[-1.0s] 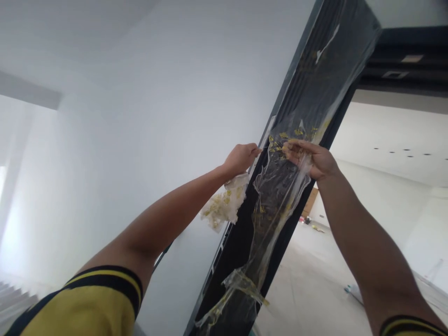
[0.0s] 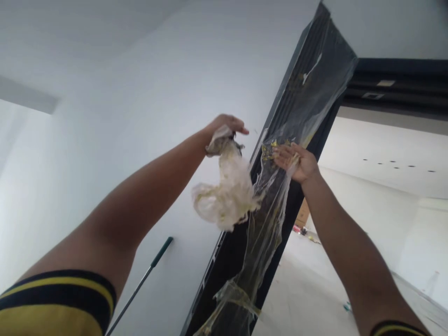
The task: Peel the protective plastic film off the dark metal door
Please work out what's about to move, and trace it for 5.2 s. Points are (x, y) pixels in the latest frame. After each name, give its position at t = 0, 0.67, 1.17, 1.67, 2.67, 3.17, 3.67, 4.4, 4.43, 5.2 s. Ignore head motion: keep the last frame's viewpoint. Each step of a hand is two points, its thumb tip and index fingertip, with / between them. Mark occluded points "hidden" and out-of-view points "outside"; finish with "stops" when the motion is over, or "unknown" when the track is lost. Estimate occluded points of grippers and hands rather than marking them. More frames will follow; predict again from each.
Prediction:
clear protective plastic film: (283, 166) (286, 163) (287, 166) (288, 166) (283, 152) (270, 173) (276, 174) (284, 175) (287, 176) (302, 195)
crumpled wad of plastic film: (225, 191) (242, 220) (242, 219) (242, 219) (245, 190) (243, 202) (235, 228) (249, 212) (250, 204) (214, 222)
left hand: (247, 131)/(243, 134) (267, 157)/(259, 164) (268, 157)/(260, 163) (268, 157)/(260, 163) (266, 158)/(254, 165) (264, 158)/(255, 165) (258, 153)/(253, 163) (267, 124)/(255, 143) (267, 124)/(255, 143) (255, 123)/(243, 133)
right hand: (290, 144)/(283, 146) (323, 104)/(319, 106) (334, 86)/(328, 92) (335, 82)/(329, 89) unknown

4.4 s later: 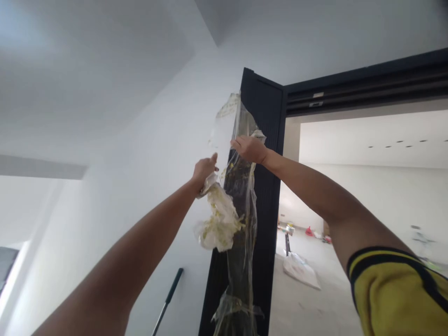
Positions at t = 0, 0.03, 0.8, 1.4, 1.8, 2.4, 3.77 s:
clear protective plastic film: (240, 187) (241, 188) (241, 200) (231, 178) (234, 217) (235, 222) outside
crumpled wad of plastic film: (219, 222) (220, 216) (180, 232) (132, 317) (166, 296) outside outside
left hand: (218, 155)/(217, 168) (218, 155)/(217, 168) (200, 160)/(194, 167) (178, 212)/(174, 222) (208, 204)/(206, 218) (221, 242)/(215, 255) (224, 322)/(227, 309)
right hand: (235, 147)/(233, 145) (235, 150)/(233, 149) (222, 157)/(221, 140) (212, 187)/(215, 184) (201, 264)/(201, 254) (201, 304)/(198, 281) (253, 292)/(252, 287)

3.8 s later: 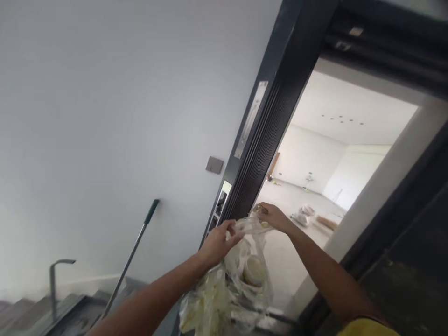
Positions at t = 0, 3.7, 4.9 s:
clear protective plastic film: (251, 257) (218, 279) (208, 283)
crumpled wad of plastic film: (208, 303) (207, 322) outside
left hand: (241, 234)/(236, 226) (204, 295)/(200, 299) (182, 321)/(182, 325)

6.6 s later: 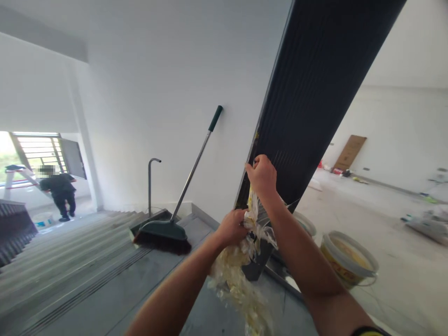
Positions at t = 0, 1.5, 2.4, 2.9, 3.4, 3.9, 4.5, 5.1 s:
clear protective plastic film: (258, 215) (253, 205) (255, 203) (256, 207) (255, 206) (257, 205) stops
crumpled wad of plastic film: (237, 282) (226, 296) (229, 291) (239, 297) (242, 290) (244, 288) (241, 283) (240, 274)
left hand: (248, 227)/(252, 227) (241, 240)/(246, 240) (241, 240)/(248, 239) (252, 241)/(253, 243) (255, 246)/(257, 249) (257, 246)/(257, 248) (249, 239)/(250, 238) (247, 237)/(248, 238)
right hand: (250, 163)/(255, 160) (253, 151)/(253, 155) (256, 143)/(253, 140) (250, 144)/(253, 147) (247, 121)/(247, 123) (255, 59)/(252, 55) (273, 3)/(268, 9) outside

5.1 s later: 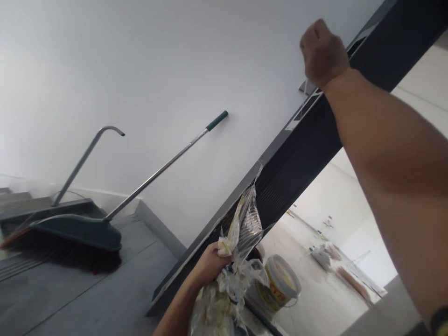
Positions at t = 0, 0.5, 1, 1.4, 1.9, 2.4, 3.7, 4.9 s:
clear protective plastic film: (247, 219) (246, 219) (246, 216) (247, 213) (246, 218) (251, 222) (241, 223) (236, 227)
crumpled wad of plastic film: (221, 303) (217, 308) (218, 310) (225, 321) (221, 318) (229, 326) (236, 328) (205, 299)
left hand: (234, 257)/(232, 258) (234, 258)/(232, 258) (234, 257)/(232, 257) (243, 257)/(241, 254) (237, 244)/(235, 248) (254, 259)/(254, 265) (228, 240)/(228, 245) (206, 242)/(207, 230)
right hand: (308, 45)/(305, 41) (277, 16)/(275, 12) (214, 25)/(210, 32) (236, 239)/(239, 239) (255, 166)/(263, 169) (238, 172)/(237, 171) (232, 242)/(225, 238) (270, 229)/(267, 231)

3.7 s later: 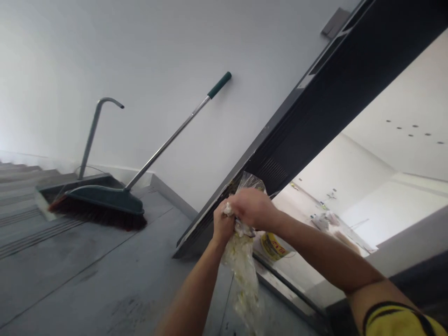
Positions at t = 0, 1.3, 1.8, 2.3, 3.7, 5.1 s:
clear protective plastic film: (246, 189) (242, 195) (243, 194) (240, 193) (242, 207) (240, 209)
crumpled wad of plastic film: (243, 266) (217, 248) (222, 250) (211, 252) (225, 275) (235, 266)
left hand: (235, 204)/(235, 208) (215, 206)/(216, 197) (224, 210)/(223, 207) (217, 211)/(217, 205) (247, 221)/(237, 223) (251, 227)/(239, 226)
right hand: (239, 204)/(232, 201) (274, 197)/(271, 198) (275, 195)/(271, 198) (272, 203)/(269, 205) (249, 234)/(245, 236) (255, 206)/(255, 209)

